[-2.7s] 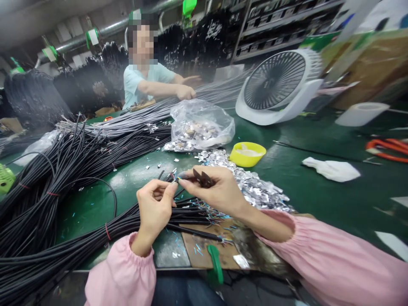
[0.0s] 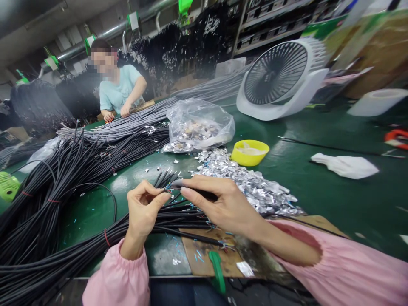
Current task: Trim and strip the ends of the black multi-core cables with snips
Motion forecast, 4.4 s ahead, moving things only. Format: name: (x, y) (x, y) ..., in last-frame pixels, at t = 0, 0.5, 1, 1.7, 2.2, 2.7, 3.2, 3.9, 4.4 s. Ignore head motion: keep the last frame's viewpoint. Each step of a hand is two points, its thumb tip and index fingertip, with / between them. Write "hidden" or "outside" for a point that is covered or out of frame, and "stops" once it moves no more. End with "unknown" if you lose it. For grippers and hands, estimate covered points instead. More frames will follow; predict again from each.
dark metal snips: (201, 194) (203, 194) (202, 190) (203, 183) (202, 183) (203, 197) (199, 187) (202, 182) (195, 178)
black multi-core cable: (158, 195) (160, 195) (159, 194) (165, 197) (164, 200) (169, 204) (164, 195) (160, 194) (165, 195)
left hand: (172, 192)/(161, 201) (172, 192)/(164, 201) (175, 189)/(168, 193) (178, 193)/(174, 196) (176, 192)/(173, 197) (183, 203)/(182, 206) (179, 194)/(176, 197) (170, 190)/(174, 196) (171, 190)/(177, 202)
right hand: (182, 187)/(171, 188) (181, 187)/(171, 190) (183, 184)/(175, 183) (182, 183)/(185, 191) (186, 187)/(192, 196) (177, 195)/(191, 207) (187, 184)/(187, 195) (181, 178)/(180, 184) (179, 188)/(182, 195)

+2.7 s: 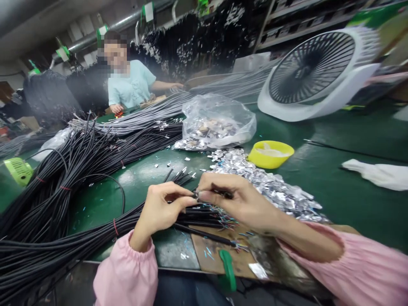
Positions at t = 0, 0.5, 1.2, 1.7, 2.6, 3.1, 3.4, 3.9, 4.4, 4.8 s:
dark metal snips: (220, 193) (215, 183) (220, 178) (211, 174) (202, 188) (199, 207) (206, 199) (220, 182) stops
black multi-core cable: (182, 198) (177, 189) (171, 188) (177, 189) (169, 186) hidden hidden hidden hidden hidden
black multi-core cable: hidden hidden hidden hidden hidden (184, 207) (181, 203) (187, 177) (183, 182) (185, 181)
left hand: (196, 199)/(195, 201) (193, 189)/(189, 192) (183, 184)/(186, 190) (184, 185)/(189, 197) (168, 190)/(173, 184) (176, 190)/(177, 189) (164, 177)/(168, 173) (206, 177)/(194, 179) (190, 180)/(191, 182) (187, 180)/(193, 187)
right hand: (192, 189)/(205, 202) (202, 179)/(201, 191) (197, 173)/(195, 178) (193, 182)/(196, 190) (201, 187)/(190, 188) (206, 204)/(195, 207) (204, 204)/(195, 208) (205, 181)/(200, 184) (204, 175)/(193, 174) (202, 178)/(196, 181)

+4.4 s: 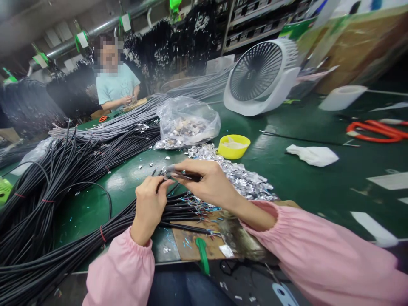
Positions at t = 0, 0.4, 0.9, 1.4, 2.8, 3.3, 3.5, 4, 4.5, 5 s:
dark metal snips: (189, 175) (189, 177) (188, 172) (190, 180) (197, 187) (189, 177) (189, 176) (189, 188) (188, 185) (190, 174)
black multi-core cable: (161, 182) (162, 181) (155, 183) (157, 184) (179, 195) (159, 186) (158, 187) (157, 185) (157, 190) (156, 190)
left hand: (167, 180)/(169, 181) (164, 180)/(171, 186) (163, 179)/(163, 179) (164, 181)/(163, 182) (179, 202)/(185, 202) (165, 183)/(170, 186) (165, 184)/(167, 184) (158, 182)/(165, 179) (158, 192)/(173, 195) (157, 188)/(166, 175)
right hand: (176, 174)/(168, 174) (174, 177)/(171, 180) (172, 173)/(168, 166) (170, 178)/(163, 178) (180, 187)/(176, 180) (172, 176)/(169, 181) (172, 176)/(170, 177) (173, 184)/(170, 188) (168, 183)/(166, 192) (170, 178)/(167, 174)

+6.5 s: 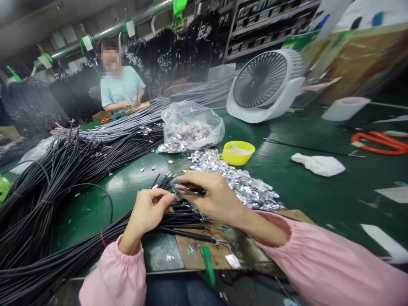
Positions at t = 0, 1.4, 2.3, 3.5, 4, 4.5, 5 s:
dark metal snips: (193, 190) (196, 190) (196, 189) (197, 189) (196, 188) (195, 180) (187, 182)
black multi-core cable: (165, 200) (156, 194) (156, 195) (156, 196) (158, 194) (158, 196) (164, 196)
left hand: (179, 193)/(176, 206) (166, 190)/(165, 196) (166, 190)/(164, 192) (163, 189)/(163, 198) (164, 189)/(167, 192) (170, 187)/(171, 201) (170, 187)/(174, 203)
right hand: (178, 186)/(174, 190) (175, 184)/(167, 188) (174, 183)/(166, 187) (174, 185)/(166, 187) (175, 182)/(167, 185) (174, 179)/(175, 181) (170, 184)/(177, 189)

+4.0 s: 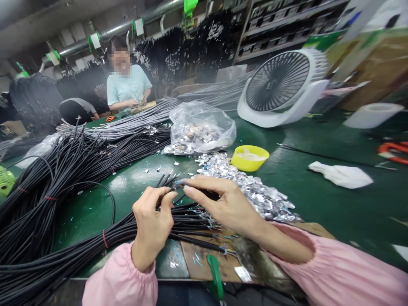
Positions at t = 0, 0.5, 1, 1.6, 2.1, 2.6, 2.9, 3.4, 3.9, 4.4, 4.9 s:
dark metal snips: (207, 193) (205, 185) (197, 186) (193, 173) (195, 179) (206, 180) (206, 191) (202, 187) (215, 195) (203, 195) (205, 195)
left hand: (171, 191)/(174, 195) (178, 190)/(178, 205) (177, 190)/(181, 207) (175, 187)/(176, 207) (176, 185)/(175, 203) (176, 187)/(177, 198) (177, 191)/(174, 198) (186, 199)/(179, 205) (174, 192)/(171, 201) (167, 191)/(167, 200) (171, 192)/(169, 200)
right hand: (183, 186)/(174, 188) (183, 183)/(182, 184) (179, 187)/(185, 193) (173, 184)/(181, 191) (176, 175)/(182, 186) (186, 179)/(183, 177) (185, 187)/(183, 192) (183, 191)/(186, 197) (189, 188)/(183, 189) (183, 188)/(172, 192) (183, 186)/(174, 193)

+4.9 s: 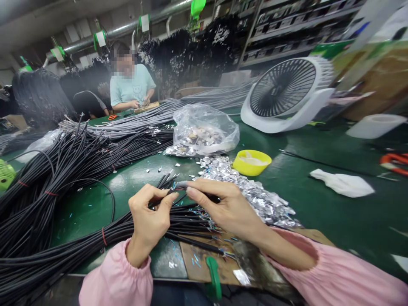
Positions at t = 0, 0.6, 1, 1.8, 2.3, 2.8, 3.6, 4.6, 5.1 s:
dark metal snips: (208, 196) (208, 195) (211, 195) (206, 195) (199, 200) (215, 186) (211, 188) (232, 162) (206, 183)
black multi-core cable: (162, 198) (164, 199) (165, 196) (169, 198) (169, 199) (167, 200) (169, 198) (170, 198) (167, 192)
left hand: (173, 192)/(170, 200) (170, 192)/(171, 201) (171, 190)/(176, 201) (177, 193)/(179, 198) (178, 194)/(179, 198) (178, 193)/(176, 199) (179, 189)/(177, 208) (175, 192)/(180, 205) (173, 187)/(174, 202)
right hand: (186, 187)/(176, 193) (186, 188)/(176, 192) (188, 187)/(177, 192) (190, 191)/(186, 196) (197, 193)/(184, 197) (197, 174)/(199, 185) (196, 180)/(189, 181) (209, 164)/(209, 169) (184, 185)/(186, 194)

